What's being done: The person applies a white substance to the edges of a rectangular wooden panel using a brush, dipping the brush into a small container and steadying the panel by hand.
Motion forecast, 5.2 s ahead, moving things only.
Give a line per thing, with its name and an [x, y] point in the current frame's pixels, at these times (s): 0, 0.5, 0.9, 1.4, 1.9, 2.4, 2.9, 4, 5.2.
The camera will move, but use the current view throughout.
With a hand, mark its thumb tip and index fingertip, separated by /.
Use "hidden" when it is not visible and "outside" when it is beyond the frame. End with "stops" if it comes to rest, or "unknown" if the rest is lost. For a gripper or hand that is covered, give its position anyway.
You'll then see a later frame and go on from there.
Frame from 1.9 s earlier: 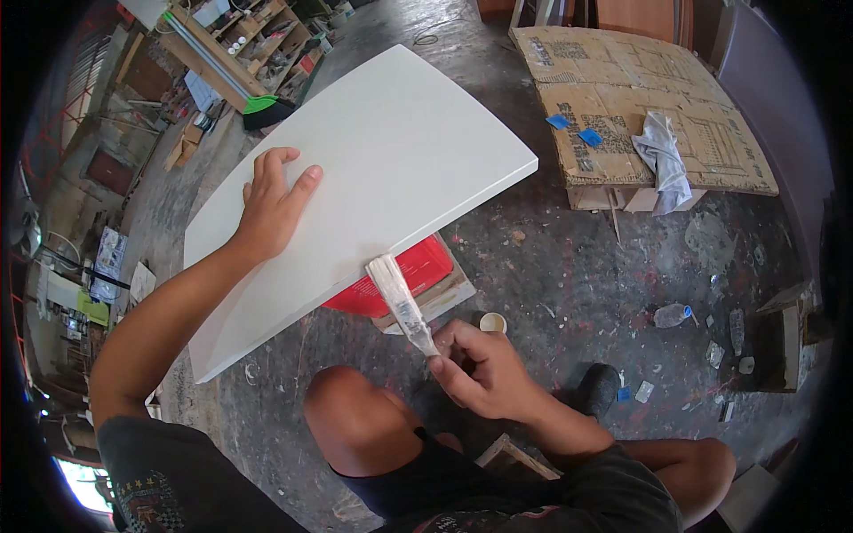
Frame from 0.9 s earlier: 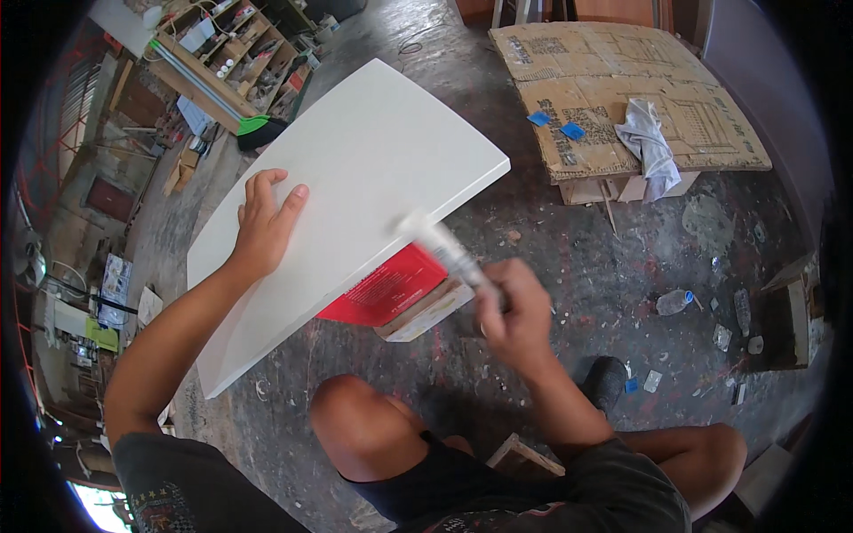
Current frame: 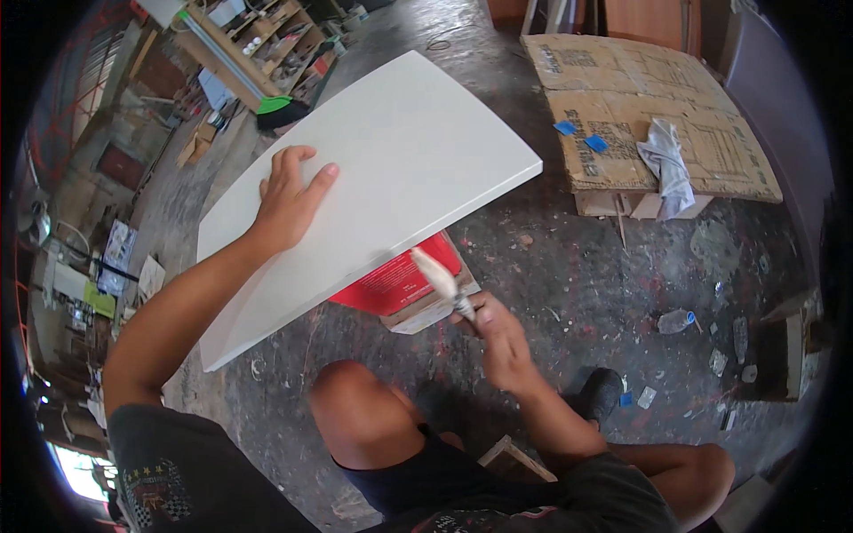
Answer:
paintbrush with white-coated bristles: [450, 290] [383, 313] [387, 313] [386, 309] [368, 331] [401, 305] [402, 303] [592, 191] [512, 326]
left hand: [330, 170]/[308, 152] [336, 168]/[311, 152] [340, 166]/[312, 151] [339, 167]/[311, 151] [342, 166]/[313, 151] [341, 167]/[313, 151] [336, 166]/[311, 149] [325, 170]/[301, 153] [343, 154]/[304, 136]
right hand: [481, 310]/[461, 314] [415, 330]/[409, 319] [406, 343]/[402, 330] [401, 349]/[401, 337] [395, 347]/[395, 333] [423, 328]/[427, 317] [433, 323]/[441, 314] [595, 228]/[595, 223] [528, 334]/[530, 324]

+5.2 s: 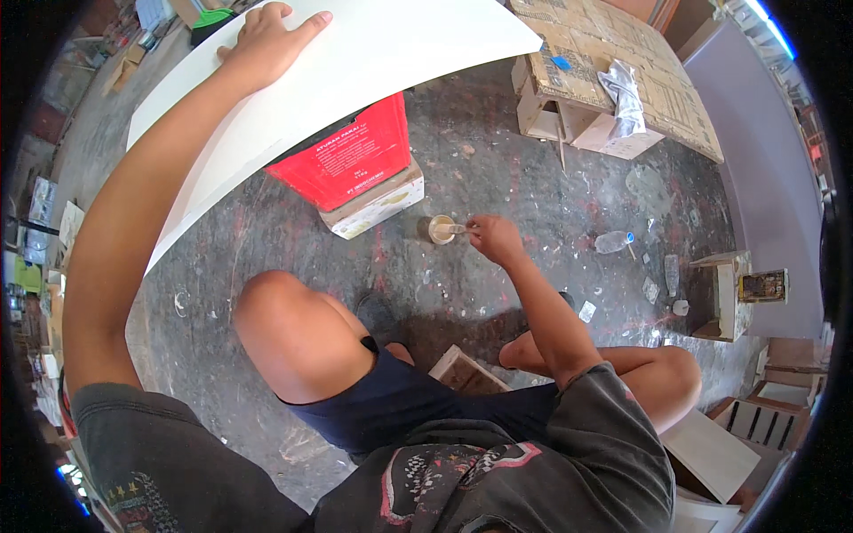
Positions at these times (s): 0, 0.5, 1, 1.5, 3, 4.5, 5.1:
paintbrush with white-coated bristles: [456, 229] [471, 237] [474, 244] [497, 233] [398, 148] [327, 225] [254, 309]
white rectangular wooden panel: [313, 64] [309, 62] [309, 62] [268, 78] [279, 71] [239, 100] [215, 126]
left hand: [321, 22]/[274, 9] outside [304, 185]/[321, 170] [170, 188]/[194, 152] [198, 193]/[216, 161] [209, 194]/[227, 181] [200, 231]/[209, 212]
right hand: [473, 237]/[474, 228] [494, 253]/[496, 244] [491, 255]/[492, 253] [502, 247]/[508, 244] [413, 179]/[401, 189] [338, 271]/[337, 261] [281, 333]/[280, 317]

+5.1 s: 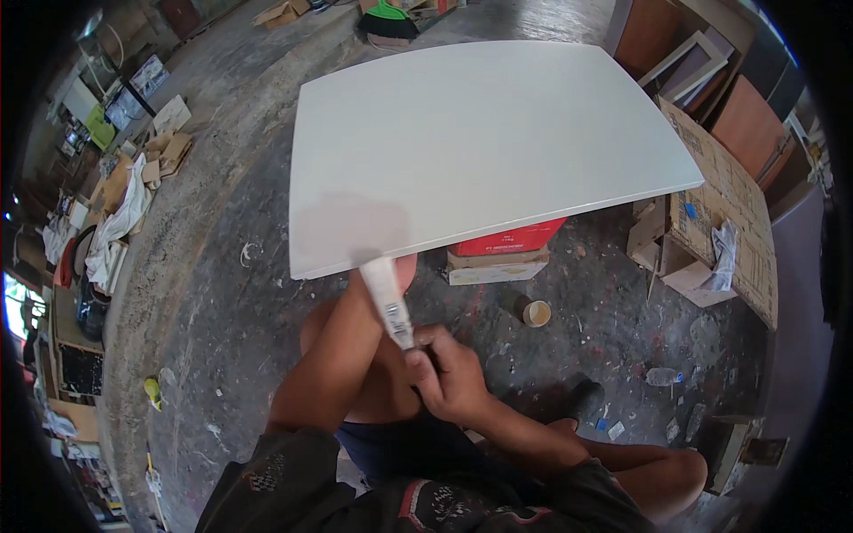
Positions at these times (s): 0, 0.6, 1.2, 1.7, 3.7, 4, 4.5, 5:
paintbrush with white-coated bristles: [395, 316] [406, 298] [322, 330] [343, 314] [503, 269] [468, 280] [539, 256] [604, 247]
white rectangular wooden panel: [473, 144] [455, 150] [450, 144] [452, 145] [485, 151] [500, 147] [519, 145] [522, 143]
left hand: [361, 214]/[379, 202] [358, 205]/[387, 190] [362, 214]/[378, 194] [359, 213]/[374, 199] [375, 202]/[397, 191] [404, 201]/[425, 190] [431, 196]/[452, 187] [431, 193]/[451, 185]
right hand: [413, 350]/[417, 335] [394, 345]/[400, 336] [335, 371]/[342, 355] [362, 341]/[366, 331] [500, 305]/[508, 299] [490, 307]/[500, 301] [550, 286]/[560, 282] [603, 280]/[603, 280]

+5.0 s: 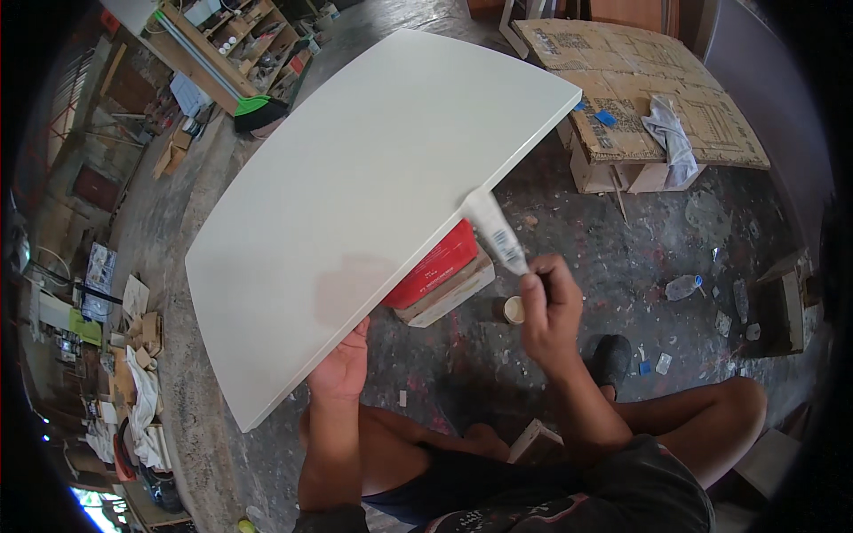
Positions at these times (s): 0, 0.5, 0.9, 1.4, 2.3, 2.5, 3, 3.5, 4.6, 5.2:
paintbrush with white-coated bristles: [504, 244] [384, 363] [470, 276] [483, 245] [611, 61] [566, 39] [553, 41] [553, 185] [581, 362] [567, 361]
white rectangular wooden panel: [357, 200] [360, 195] [359, 194] [362, 190] [354, 183] [351, 185] [354, 187] [386, 198] hidden hidden
left hand: [302, 309]/[317, 287] [301, 308]/[323, 290] [303, 303]/[319, 287] [295, 306]/[309, 289] [278, 312]/[286, 284] [272, 315]/[281, 280] [268, 320]/[276, 283] unknown
right hand: [521, 281]/[523, 278] [430, 383]/[432, 369] [497, 310]/[504, 294] [517, 269]/[522, 257] [617, 87]/[610, 129] [551, 72]/[571, 97] [551, 104]/[595, 109] [575, 283]/[594, 248] [647, 335]/[629, 325] [629, 337]/[612, 320]

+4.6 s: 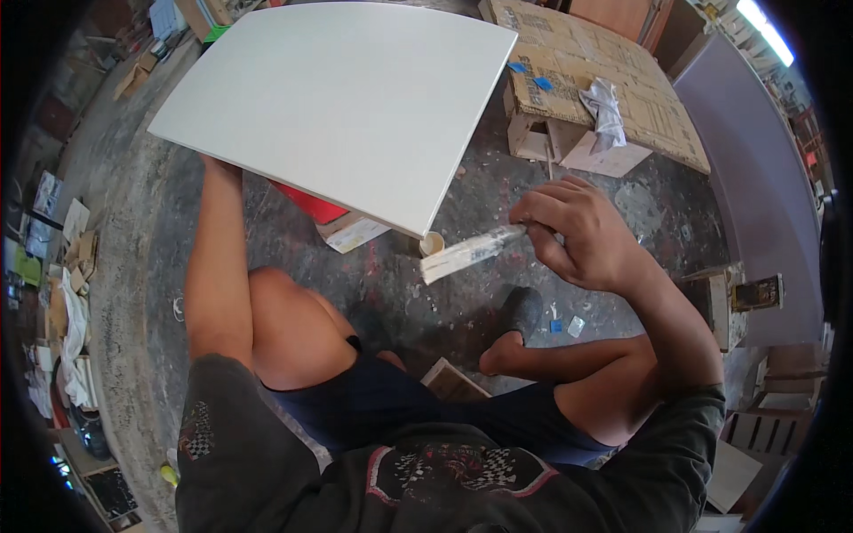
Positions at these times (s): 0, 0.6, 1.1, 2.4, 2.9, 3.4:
paintbrush with white-coated bristles: [477, 248] [463, 244] [467, 238] [470, 256] [459, 251] [463, 231]
right hand: [542, 232]/[525, 218] [524, 231]/[508, 211] [534, 239]/[515, 223] [527, 267]/[516, 250] [521, 240]/[506, 225] [519, 229]/[508, 212]

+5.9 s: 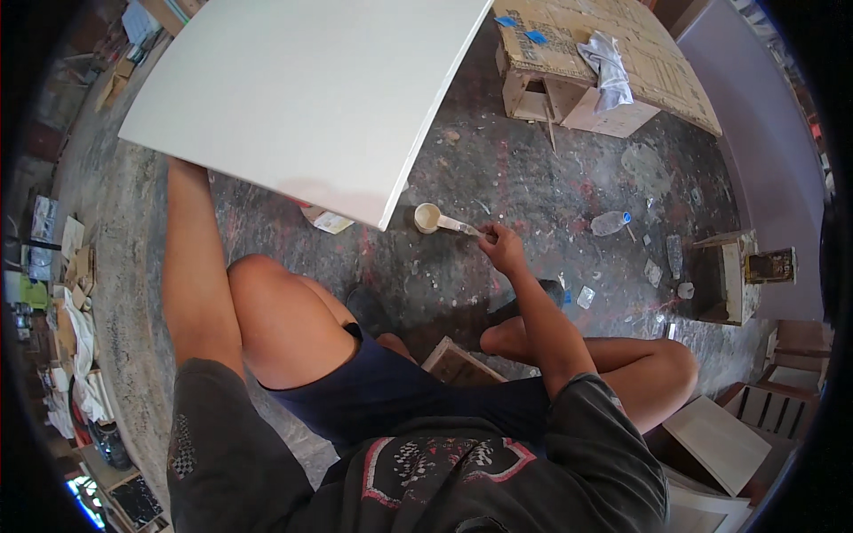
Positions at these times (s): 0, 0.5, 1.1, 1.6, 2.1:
paintbrush with white-coated bristles: [460, 227] [459, 231] [463, 220] [456, 231] [523, 135]
right hand: [482, 238]/[484, 230] [480, 239]/[482, 238] [478, 235]/[478, 228] [475, 245]/[475, 237] [529, 164]/[520, 164]

